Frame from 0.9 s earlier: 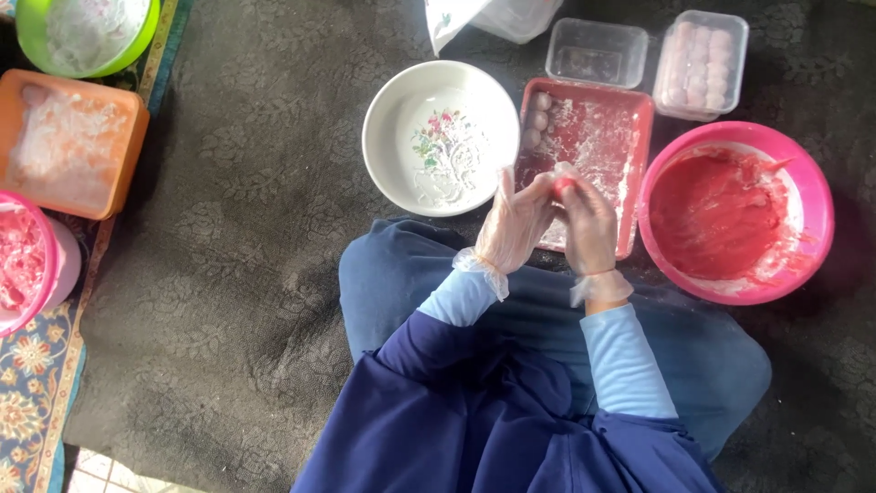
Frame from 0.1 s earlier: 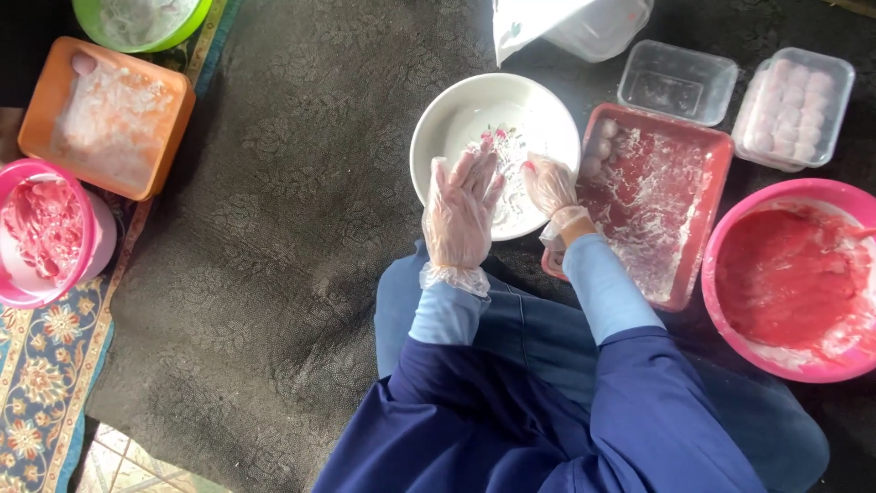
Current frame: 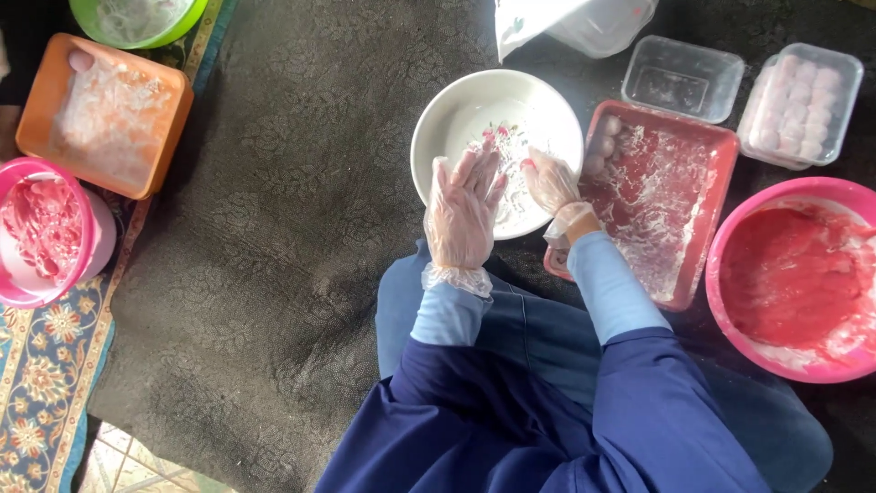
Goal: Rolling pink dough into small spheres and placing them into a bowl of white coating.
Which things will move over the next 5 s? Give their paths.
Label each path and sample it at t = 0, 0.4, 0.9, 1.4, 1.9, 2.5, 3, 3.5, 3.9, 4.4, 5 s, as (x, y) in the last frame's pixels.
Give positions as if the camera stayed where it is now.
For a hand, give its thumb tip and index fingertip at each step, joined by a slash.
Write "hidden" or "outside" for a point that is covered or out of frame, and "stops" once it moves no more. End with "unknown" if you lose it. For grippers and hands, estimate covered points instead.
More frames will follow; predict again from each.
left hand: (429, 166)/(471, 150) (438, 160)/(472, 148) (512, 122)/(503, 112) (482, 167)/(475, 159) (501, 186)/(492, 190) (509, 154)/(507, 157) (518, 162)/(512, 161) (501, 177)/(497, 178) (517, 179)/(510, 174) (507, 170)/(508, 168) (524, 169)/(521, 168)
right hand: (526, 165)/(528, 150) (538, 165)/(542, 146) (631, 238)/(632, 218) (611, 232)/(610, 214) (610, 235)/(608, 217) (608, 230)/(606, 212) (604, 231)/(600, 212) (605, 230)/(602, 212) (603, 228)/(600, 209) (544, 182)/(542, 189) (514, 195)/(519, 193)

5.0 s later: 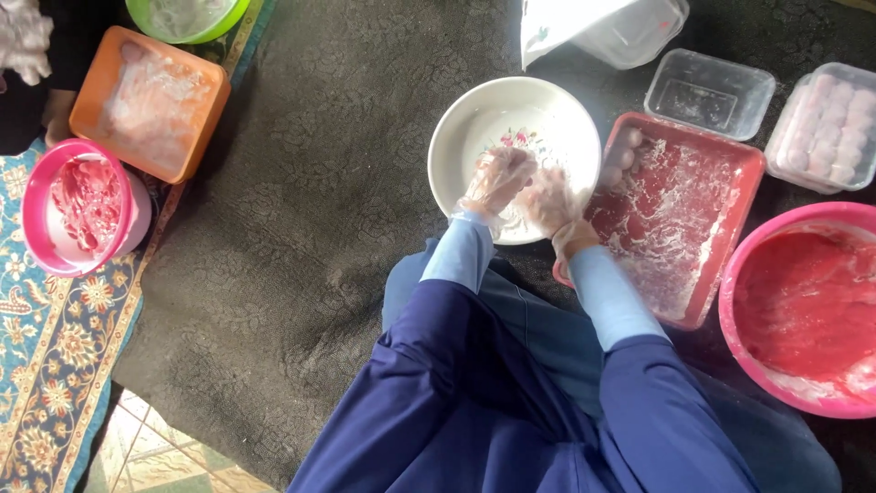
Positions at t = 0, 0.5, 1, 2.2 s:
right hand: (526, 194)/(531, 192) (559, 196)/(552, 183) (529, 222)/(524, 212) (539, 204)/(547, 210)

